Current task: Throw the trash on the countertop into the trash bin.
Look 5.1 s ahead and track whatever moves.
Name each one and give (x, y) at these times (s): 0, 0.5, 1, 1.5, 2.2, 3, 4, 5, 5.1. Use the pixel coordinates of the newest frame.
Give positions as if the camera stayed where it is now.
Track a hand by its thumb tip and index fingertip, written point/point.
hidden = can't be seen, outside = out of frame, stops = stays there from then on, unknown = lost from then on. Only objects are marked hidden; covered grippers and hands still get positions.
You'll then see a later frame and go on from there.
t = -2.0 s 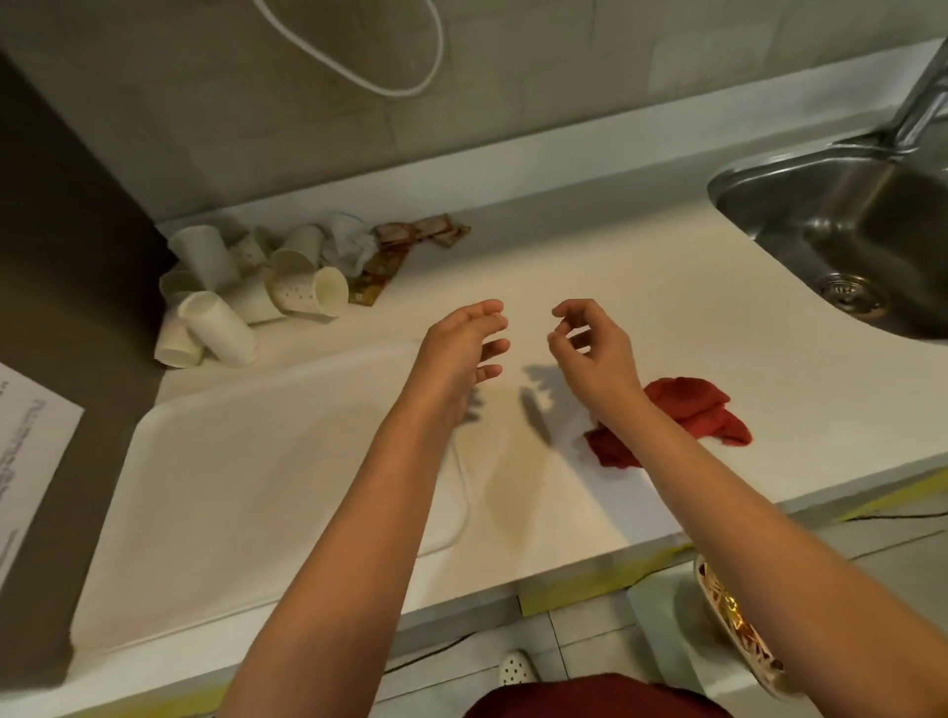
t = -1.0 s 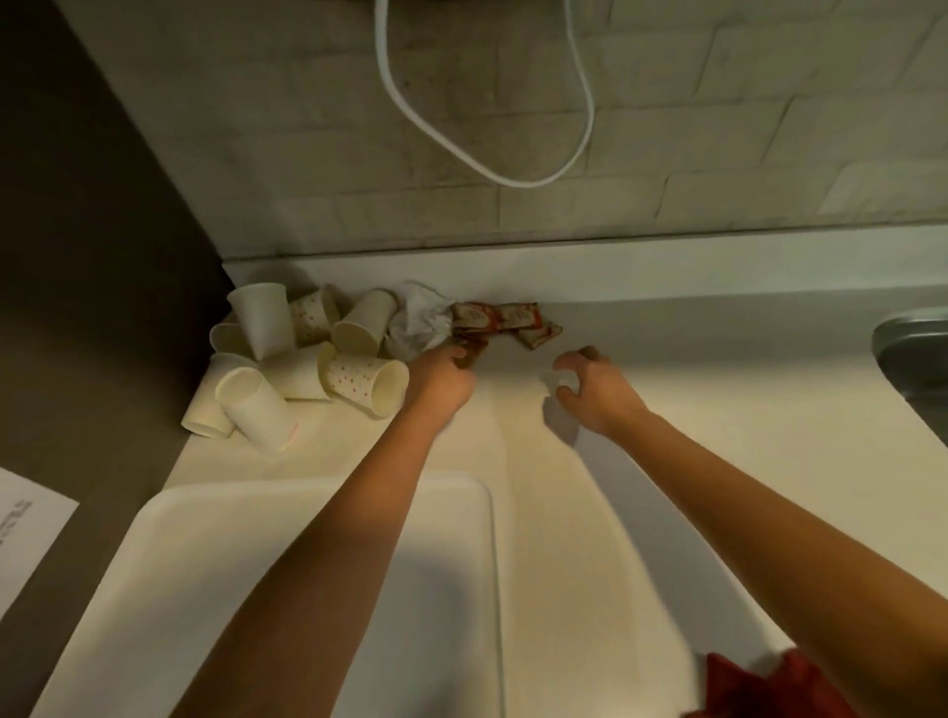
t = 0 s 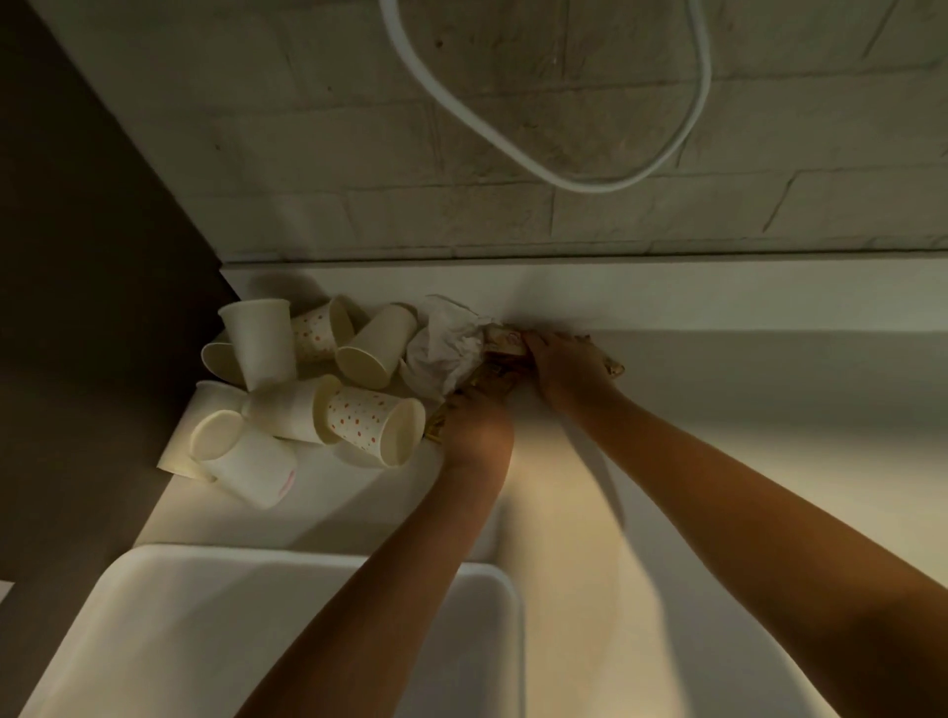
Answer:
red and cream Coffee-mate sachet strip: (456, 407) (502, 389) (541, 463) (632, 619) outside outside stops
bunch of gold coffee sachets: (515, 343) (555, 346) (658, 452) outside outside outside hidden hidden hidden
left hand: (483, 433)/(496, 459) (472, 397)/(481, 397) (543, 497)/(559, 480) outside unknown
right hand: (536, 359)/(530, 331) (581, 333)/(577, 336) (700, 462)/(670, 474) outside outside outside outside (615, 491)/(622, 447) (601, 461)/(607, 413)

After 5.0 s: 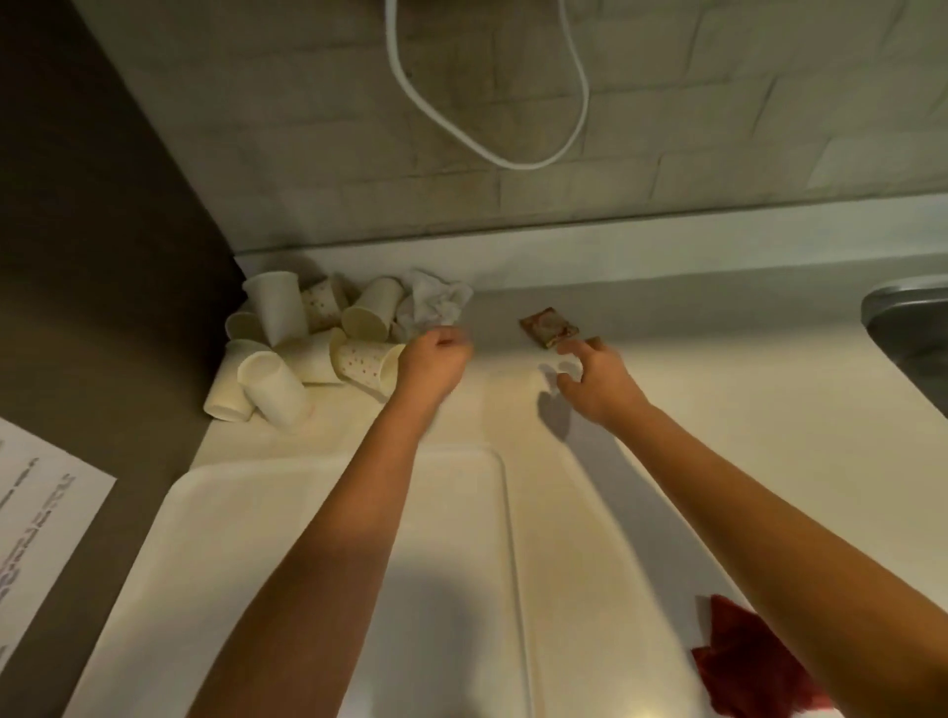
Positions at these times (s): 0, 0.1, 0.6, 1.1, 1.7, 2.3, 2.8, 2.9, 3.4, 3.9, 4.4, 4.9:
single Coffee-mate sachet: (548, 327) (548, 327) (535, 315) (551, 310) (609, 370) (760, 529) outside outside outside outside hidden hidden
crumpled white tissue: (432, 302) (432, 302) (449, 289) (458, 306) (503, 356) (638, 491) outside outside outside outside stops
left hand: (461, 344)/(463, 328) (461, 330)/(454, 306) (450, 286)/(432, 267) (447, 266)/(446, 273) (493, 328)/(498, 330) (632, 480)/(640, 488) outside outside outside outside outside outside
right hand: (556, 367)/(560, 343) (547, 356)/(548, 327) (540, 311)/(547, 288) (552, 314)/(559, 292) (623, 373)/(612, 357) (792, 556)/(776, 503) outside outside outside outside outside outside

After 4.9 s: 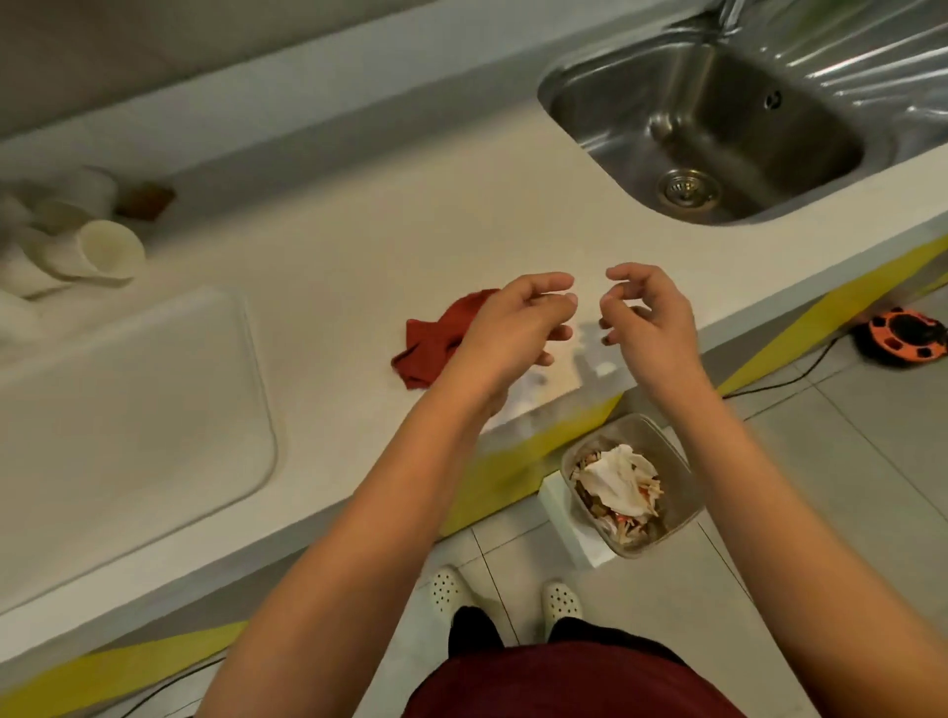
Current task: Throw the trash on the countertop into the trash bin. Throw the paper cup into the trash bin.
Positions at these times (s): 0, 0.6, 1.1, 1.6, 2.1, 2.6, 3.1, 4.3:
single gold and orange sachet: (145, 201) (145, 201) (145, 201) (145, 201) (112, 205) (187, 226) (177, 190) (634, 365)
polka-dot paper cup: (93, 252) (93, 252) (93, 252) (93, 252) (83, 247) (66, 201) (30, 154) (544, 414)
left hand: (573, 296)/(579, 280) (186, 236)/(184, 217) outside (32, 256)/(23, 204) (78, 255)/(80, 213) (91, 225)/(44, 172) (62, 163)/(5, 134) (562, 434)/(549, 411)
right hand: (609, 296)/(606, 272) (326, 261)/(312, 248) (204, 256)/(189, 248) (136, 204)/(132, 187) (109, 215)/(102, 189) (149, 219)/(165, 213) (162, 170)/(160, 159) (656, 374)/(644, 357)

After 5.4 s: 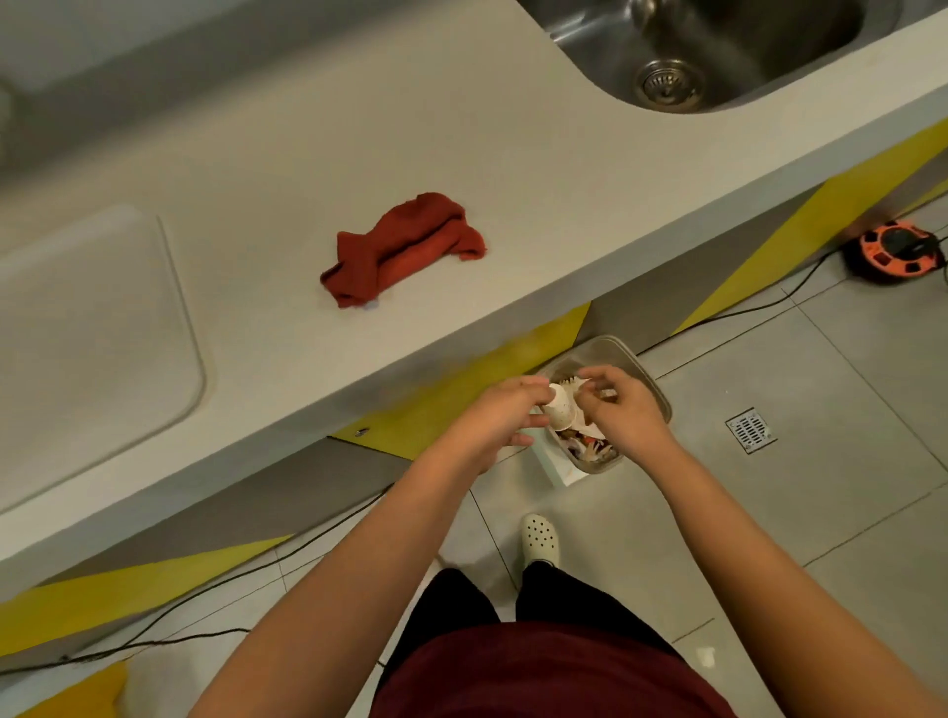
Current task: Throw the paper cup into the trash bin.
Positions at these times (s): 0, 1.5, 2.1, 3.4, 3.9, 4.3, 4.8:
white paper cup with pink mark: outside outside outside outside outside (59, 347) (520, 442)
plain white paper cup: outside outside outside (15, 173) (134, 239) (311, 238) (683, 373)
left hand: (552, 390)/(558, 380) outside outside outside outside (27, 343)/(114, 282) (519, 431)/(514, 426)
right hand: (578, 393)/(574, 375) outside outside outside (48, 268)/(94, 169) (250, 244)/(283, 157) (663, 388)/(722, 363)

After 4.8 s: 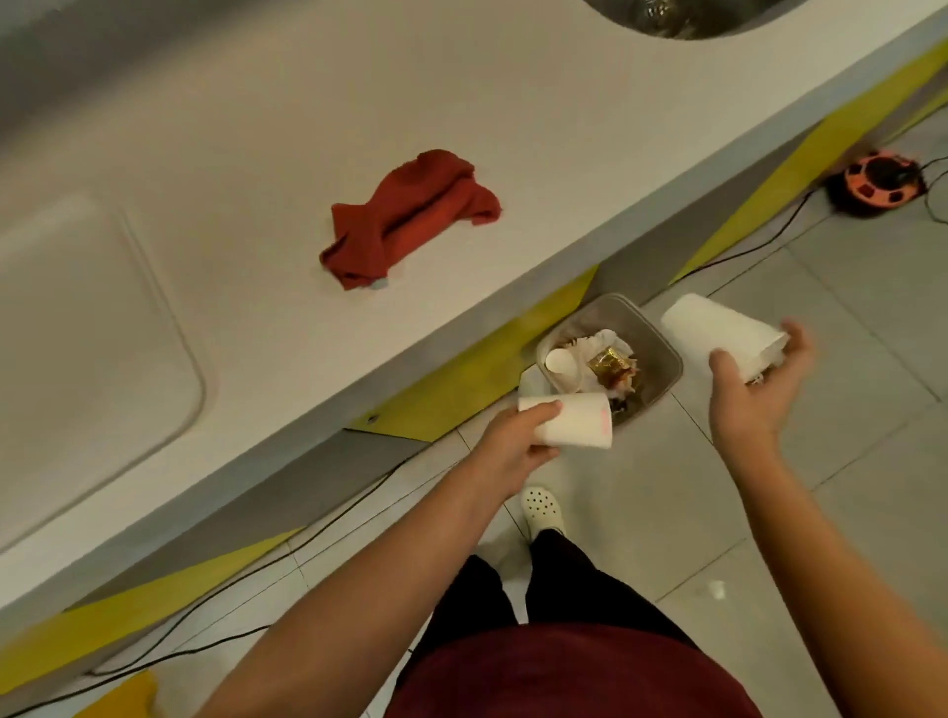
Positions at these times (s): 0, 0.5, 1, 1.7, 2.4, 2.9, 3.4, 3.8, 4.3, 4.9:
white paper cup with pink mark: (567, 419) (602, 404) (620, 390) (620, 390) hidden hidden hidden hidden hidden hidden
plain white paper cup: (723, 336) (670, 377) (622, 360) (622, 360) hidden hidden hidden hidden hidden hidden
left hand: (565, 408)/(556, 404) (586, 390)/(577, 393) (610, 379)/(582, 383) (472, 242)/(475, 224) outside outside outside outside outside outside
right hand: (714, 352)/(773, 322) (669, 376)/(709, 344) (656, 373)/(673, 351) (517, 258)/(507, 235) (6, 374)/outside outside outside outside outside outside/(12, 148)

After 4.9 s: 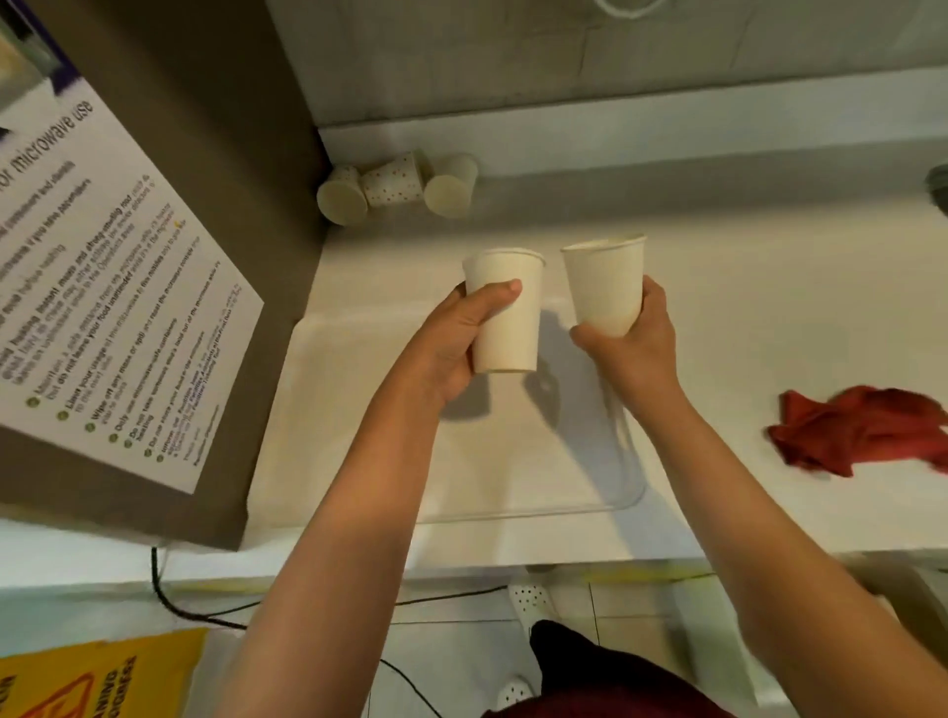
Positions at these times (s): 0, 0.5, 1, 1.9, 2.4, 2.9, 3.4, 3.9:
plain white paper cup: (505, 309) (707, 438) outside (905, 697) outside outside hidden hidden
plain white paper cup: (606, 284) (859, 417) outside outside outside outside hidden hidden
left hand: (531, 299)/(521, 292) (797, 480)/(756, 430) outside outside/(941, 700) outside outside (620, 428)/(622, 410) (450, 285)/(453, 275)
right hand: (582, 336)/(630, 285) (802, 465)/(899, 421) outside outside outside outside (634, 429)/(622, 402) (506, 310)/(502, 285)

